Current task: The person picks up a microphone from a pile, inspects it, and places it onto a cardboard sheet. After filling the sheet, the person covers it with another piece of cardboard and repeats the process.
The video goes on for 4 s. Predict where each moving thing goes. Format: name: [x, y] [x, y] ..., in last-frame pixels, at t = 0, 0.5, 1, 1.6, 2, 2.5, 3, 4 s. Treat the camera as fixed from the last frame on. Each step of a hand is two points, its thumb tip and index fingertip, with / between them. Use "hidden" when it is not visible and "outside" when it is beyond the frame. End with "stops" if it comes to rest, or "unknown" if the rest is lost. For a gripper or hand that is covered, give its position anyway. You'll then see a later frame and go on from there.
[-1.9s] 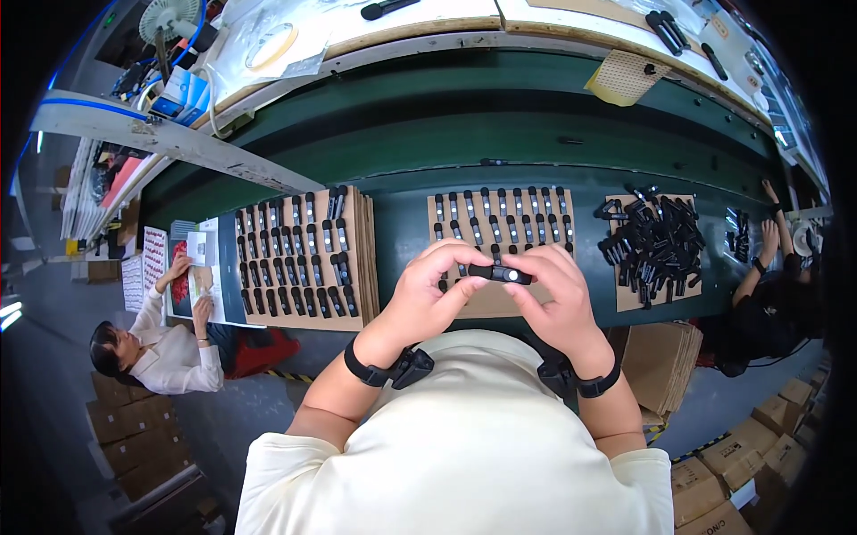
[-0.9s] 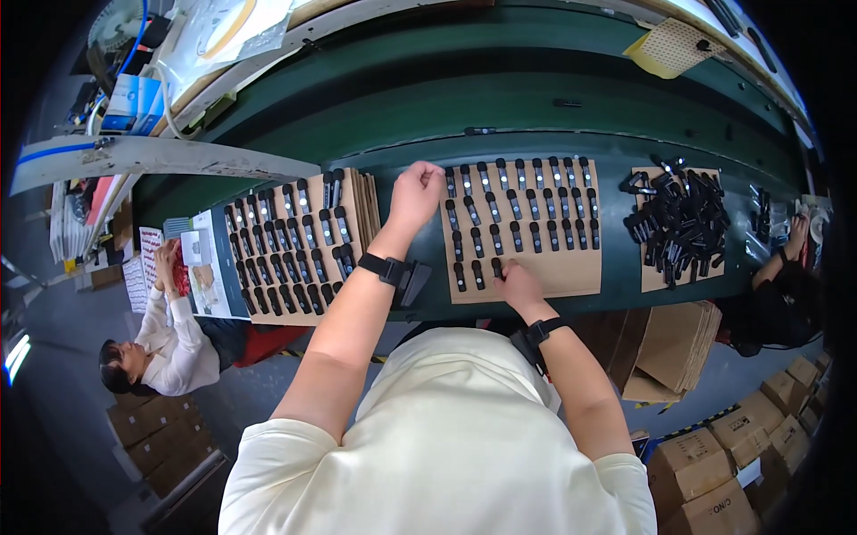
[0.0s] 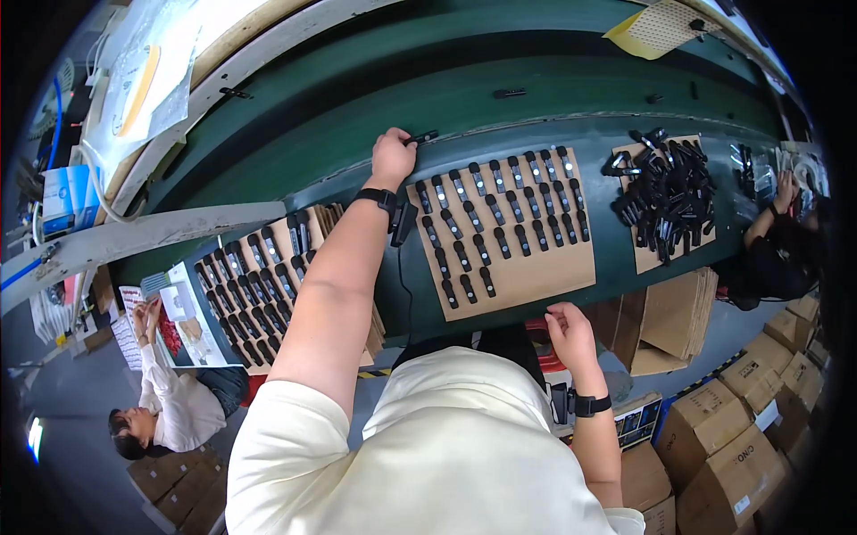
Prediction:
small black microphone: [420, 138] [534, 311] [569, 475] [572, 448] [528, 297] [505, 274] stops
small black microphone: [509, 94] [509, 94] [509, 94] [509, 94] [509, 94] [509, 94] [509, 94] [512, 214]
left hand: [412, 146]/[404, 137] [481, 258]/[479, 237] [511, 332]/[504, 309] [515, 333]/[507, 318] [485, 283]/[481, 270] [426, 243]/[422, 239] [410, 151]/[405, 149] [474, 219]/[467, 200]
right hand: [549, 317]/[552, 309] [524, 274]/[528, 248] [528, 330]/[533, 310] [535, 340]/[542, 318] [521, 289]/[526, 276] [501, 280]/[511, 271] [524, 294]/[529, 284] [564, 264]/[566, 240]

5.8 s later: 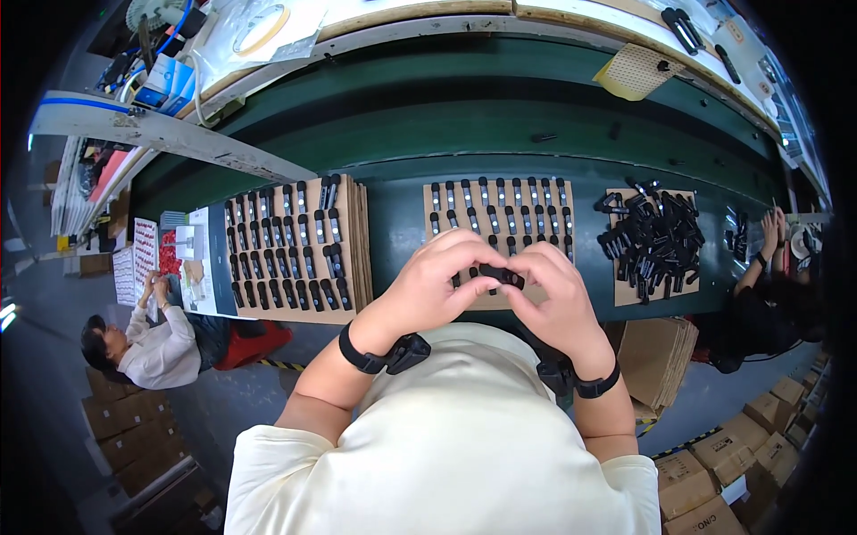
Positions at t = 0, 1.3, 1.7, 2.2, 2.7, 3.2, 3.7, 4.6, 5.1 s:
small black microphone: [542, 136] [542, 136] [542, 136] [504, 123] [568, 174] [552, 258] [544, 268] [523, 280] [522, 277]
left hand: [494, 285]/[495, 259] [450, 220]/[449, 214] [472, 157]/[468, 155] [476, 145]/[469, 138] [505, 220]/[505, 206] [495, 280]/[500, 260] [496, 280]/[497, 265] [467, 249]/[467, 240] [478, 182]/[476, 178]
right hand: [512, 286]/[512, 265] [505, 289]/[515, 285] [520, 292]/[528, 286] [561, 314]/[566, 303] [540, 253]/[552, 222] [514, 283]/[519, 258] [518, 284]/[523, 260] [518, 292]/[527, 287] [520, 294]/[529, 286]

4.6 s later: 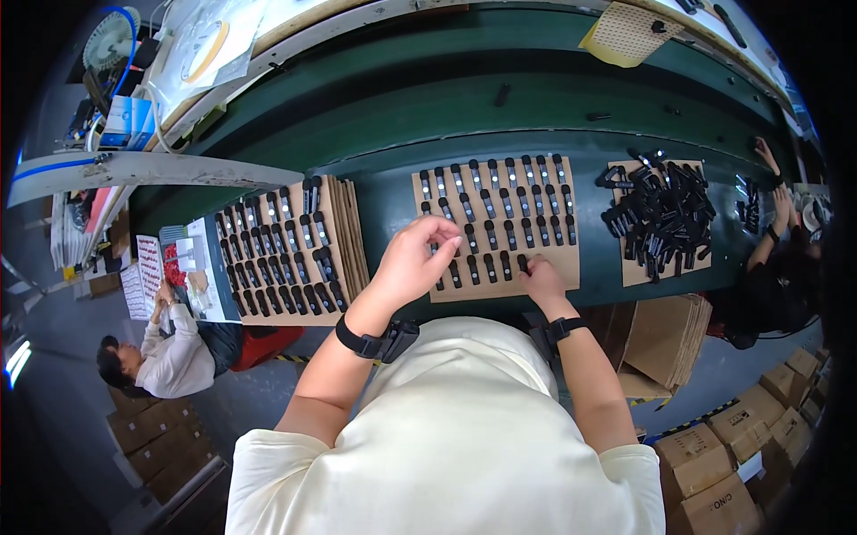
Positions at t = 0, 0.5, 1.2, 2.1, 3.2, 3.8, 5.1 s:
small black microphone: [502, 95] [502, 95] [467, 98] [530, 268] [555, 259] [536, 260] hidden
small black microphone: [597, 116] [597, 116] [597, 116] [597, 116] [597, 116] [597, 116] [517, 182]
left hand: [456, 243]/[456, 232] [464, 168]/[463, 163] [463, 111]/[451, 108] [499, 276]/[500, 257] [480, 242]/[482, 228] [457, 194]/[457, 189] [495, 187]/[496, 173]
right hand: [521, 275]/[531, 270] [524, 277]/[532, 268] [569, 310]/[575, 300] [516, 281]/[526, 256] [552, 264]/[559, 259] [532, 268]/[542, 264] [538, 222]/[549, 195]

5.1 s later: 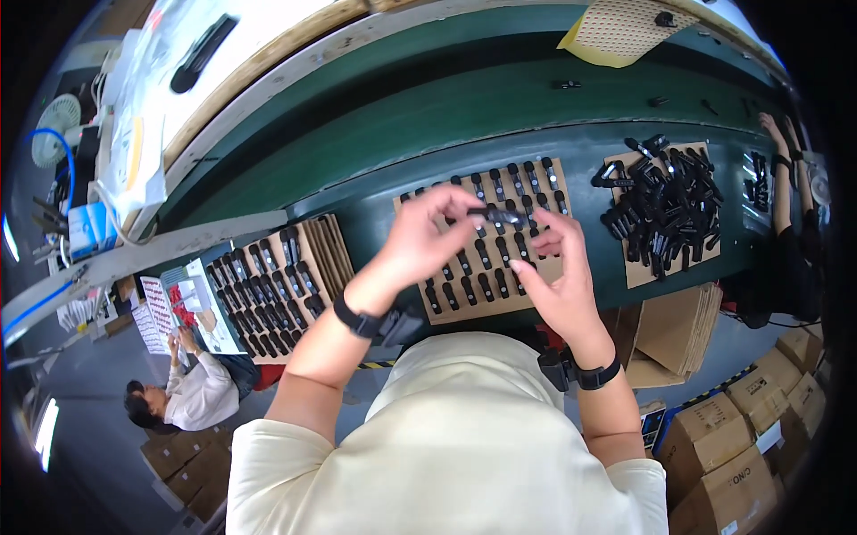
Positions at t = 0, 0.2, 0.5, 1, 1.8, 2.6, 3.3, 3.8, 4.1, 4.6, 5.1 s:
small black microphone: [498, 215] [507, 279] [508, 327] [504, 344] [558, 278] [547, 268] stops
small black microphone: [565, 84] [565, 84] [565, 84] [565, 84] [565, 84] [565, 84] [468, 98] [505, 167] [506, 287] [488, 386] [505, 383]
left hand: [475, 222]/[475, 206] [477, 289]/[479, 267] [477, 338]/[479, 316] [477, 350]/[480, 332] [460, 281]/[462, 268] [453, 185]/[451, 182] [456, 105]/[447, 95] [488, 182]/[483, 165] [489, 288]/[487, 267] [487, 361]/[491, 345] [488, 359]/[488, 340]
right hand: [525, 260]/[535, 229] [500, 300]/[510, 266] [499, 338]/[510, 320] [501, 356]/[512, 338] [558, 283]/[563, 280] [548, 279]/[558, 271] [574, 300]/[579, 291] [562, 255]/[565, 241] [523, 297]/[524, 266] [513, 364]/[520, 342] [522, 363]/[531, 345]

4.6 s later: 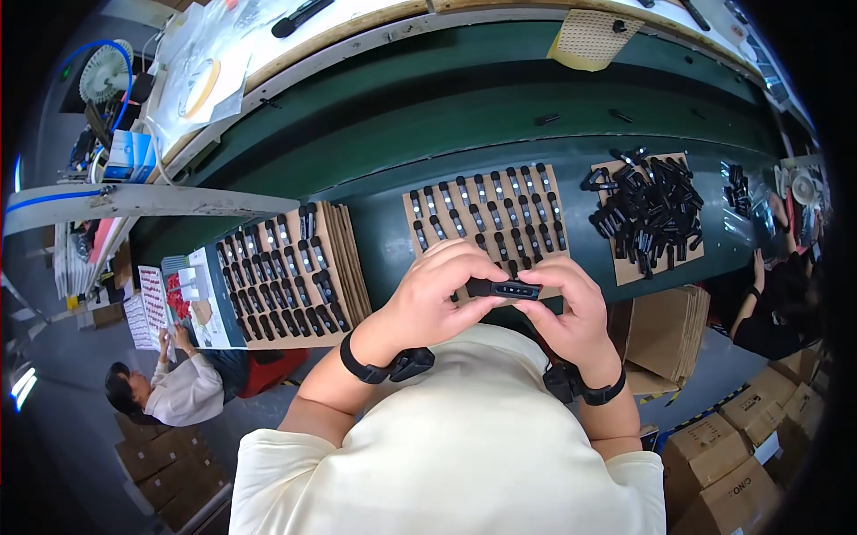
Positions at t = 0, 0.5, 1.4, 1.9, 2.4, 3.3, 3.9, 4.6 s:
small black microphone: [503, 288] [520, 300] [558, 265] [555, 264] stops
small black microphone: [548, 119] [548, 119] [548, 119] [548, 119] [499, 108] [548, 153] [575, 326] [573, 351]
left hand: [495, 301]/[499, 278] [496, 298]/[497, 274] [478, 233]/[478, 227] [477, 151]/[477, 151] [477, 137]/[470, 131] [506, 239]/[504, 215] [511, 297]/[514, 272] [520, 313]/[528, 286]
right hand: [518, 303]/[525, 274] [527, 302]/[535, 276] [555, 278]/[562, 272] [558, 285]/[566, 277] [574, 299]/[579, 291] [522, 222]/[528, 201] [586, 291]/[569, 263] [553, 318]/[563, 279]

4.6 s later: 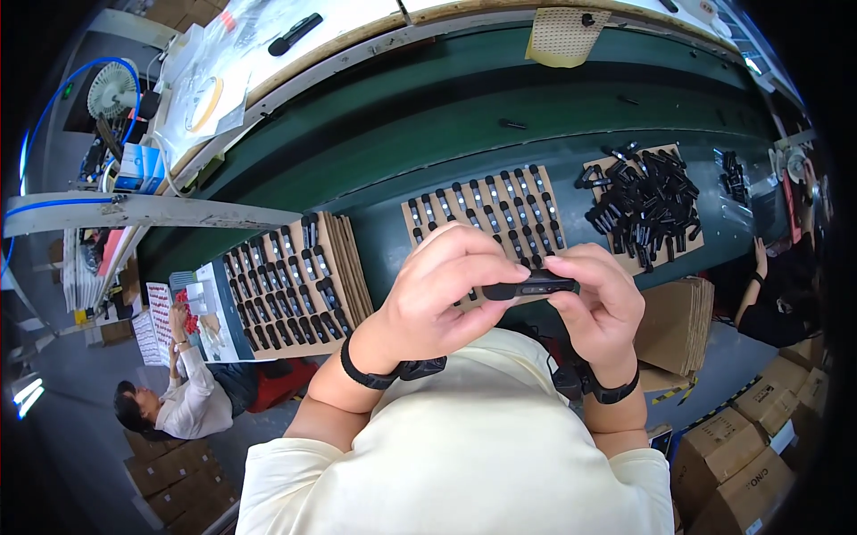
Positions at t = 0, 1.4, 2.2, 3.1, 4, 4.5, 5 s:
small black microphone: [529, 285] [567, 265] stops
small black microphone: [513, 124] [513, 124] [513, 124] [442, 122] [520, 171] [643, 256] hidden
left hand: [509, 297]/[512, 268] [439, 250]/[438, 241] [430, 203]/[428, 201] [430, 154]/[426, 143] [393, 183]/[401, 182] [469, 231]/[479, 245] [493, 260]/[498, 275]
right hand: [542, 301]/[548, 261] [567, 280]/[575, 276] [570, 284]/[573, 275] [583, 317]/[584, 309] [645, 355]/[649, 349] [670, 345]/[678, 339] [670, 341]/[680, 340]

